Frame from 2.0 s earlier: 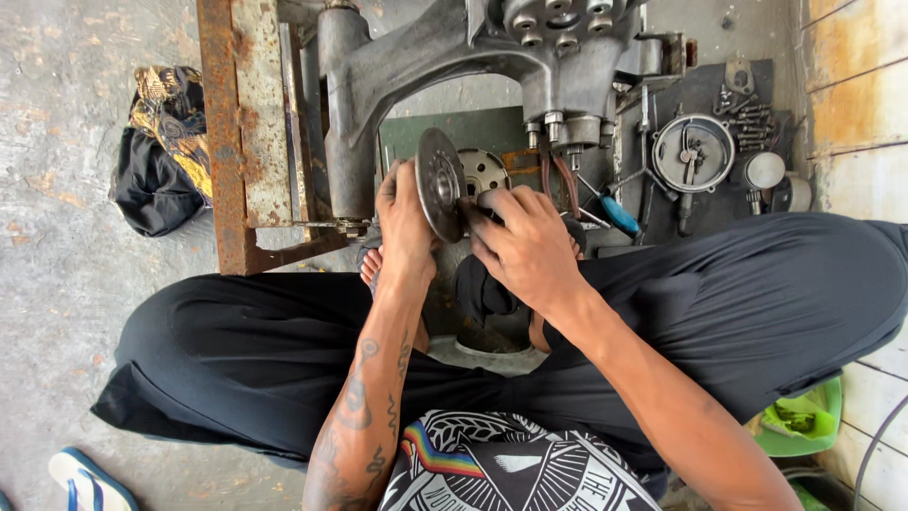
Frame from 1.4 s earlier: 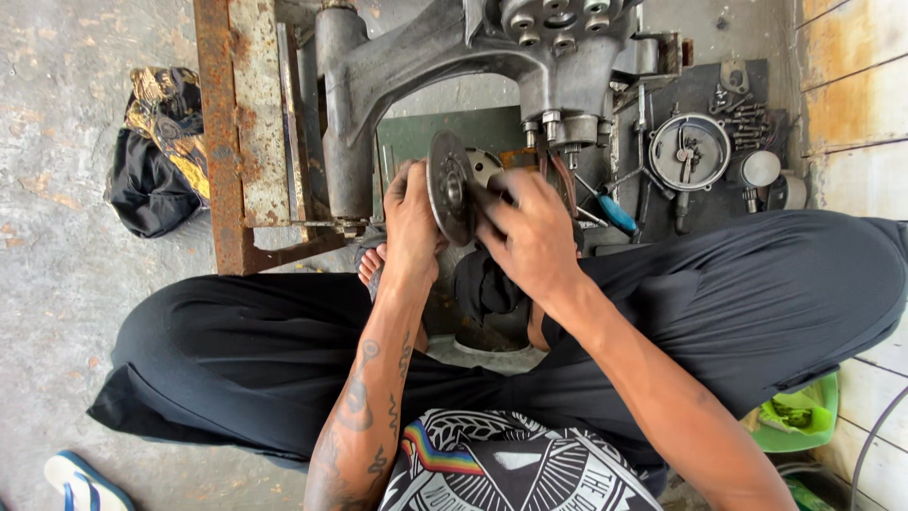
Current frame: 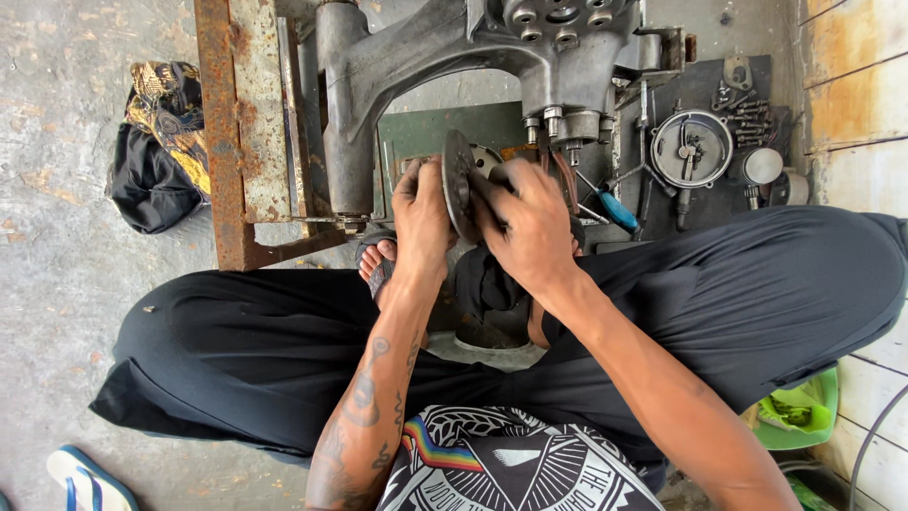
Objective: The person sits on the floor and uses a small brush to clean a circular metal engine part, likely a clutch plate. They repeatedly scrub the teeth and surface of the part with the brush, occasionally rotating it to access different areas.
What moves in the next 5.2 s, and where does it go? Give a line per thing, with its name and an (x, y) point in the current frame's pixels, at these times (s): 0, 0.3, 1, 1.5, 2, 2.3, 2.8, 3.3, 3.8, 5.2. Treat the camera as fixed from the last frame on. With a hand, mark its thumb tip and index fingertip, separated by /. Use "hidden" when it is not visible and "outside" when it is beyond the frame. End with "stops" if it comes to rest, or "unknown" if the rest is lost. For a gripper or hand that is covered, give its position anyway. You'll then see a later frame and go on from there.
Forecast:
round metal clutch plate with gear teeth: (458, 186) (450, 184) (478, 188) (455, 177) (456, 178) (461, 179) (460, 181) (466, 182) stops
small dark cleaning brush: (480, 182) (474, 191) (496, 171) (489, 168) (479, 184) (483, 186) (479, 187) (481, 188) (486, 185) (495, 182)
left hand: (441, 159)/(451, 173) (429, 157)/(440, 175) (454, 164)/(460, 181) (426, 158)/(433, 179) (425, 158)/(435, 181) (429, 157)/(438, 180) (430, 158)/(440, 182) (435, 158)/(444, 180) (438, 154)/(444, 167) (434, 168)/(450, 153)
right hand: (475, 195)/(479, 196) (469, 206)/(477, 210) (490, 182)/(484, 184) (493, 181)/(490, 175) (476, 196)/(473, 190) (480, 195)/(476, 187) (475, 202)/(474, 198) (478, 199)/(476, 202) (483, 195)/(472, 195) (499, 181)/(480, 181)

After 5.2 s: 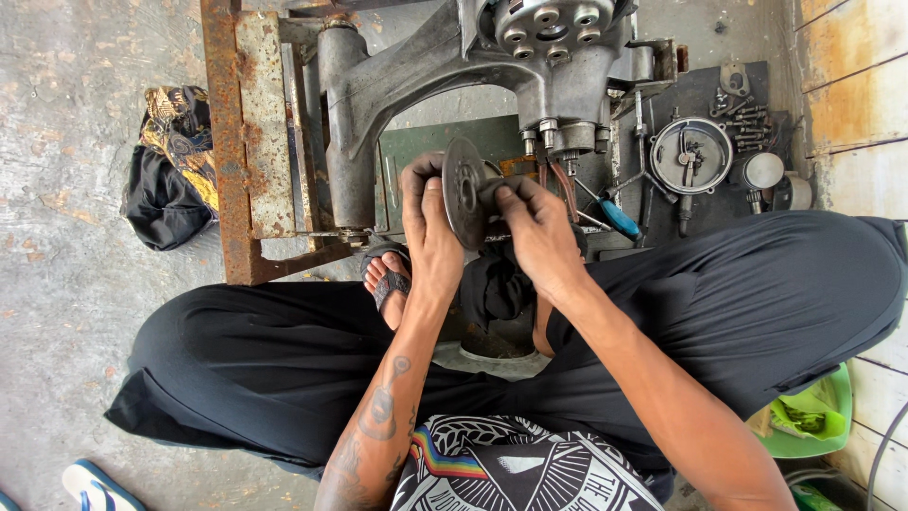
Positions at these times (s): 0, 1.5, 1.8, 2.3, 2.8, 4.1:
round metal clutch plate with gear teeth: (465, 193) (483, 184) (479, 184) (477, 183) (481, 180) (456, 178)
small dark cleaning brush: (491, 193) (512, 181) (495, 175) (493, 172) (495, 172) (487, 176)
left hand: (430, 180)/(446, 166) (457, 180)/(461, 154) (456, 183)/(461, 159) (457, 179)/(462, 160) (453, 176)/(462, 153) (421, 171)/(430, 157)
right hand: (494, 191)/(476, 192) (506, 173)/(494, 178) (501, 189)/(493, 182) (492, 188)/(489, 183) (490, 187)/(486, 182) (493, 197)/(485, 186)

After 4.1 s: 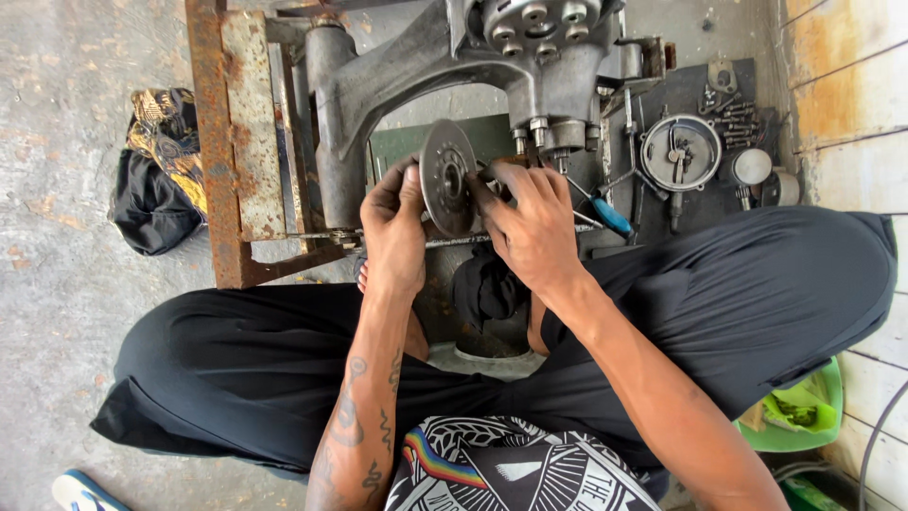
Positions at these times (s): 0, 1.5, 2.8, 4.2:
small dark cleaning brush: (480, 176) (470, 193) (468, 195) (480, 171)
left hand: (413, 172)/(422, 157) (410, 165)/(423, 152) (415, 167)/(424, 152) (435, 173)/(451, 162)
right hand: (486, 197)/(477, 186) (475, 209)/(467, 196) (470, 207)/(463, 200) (484, 186)/(481, 178)

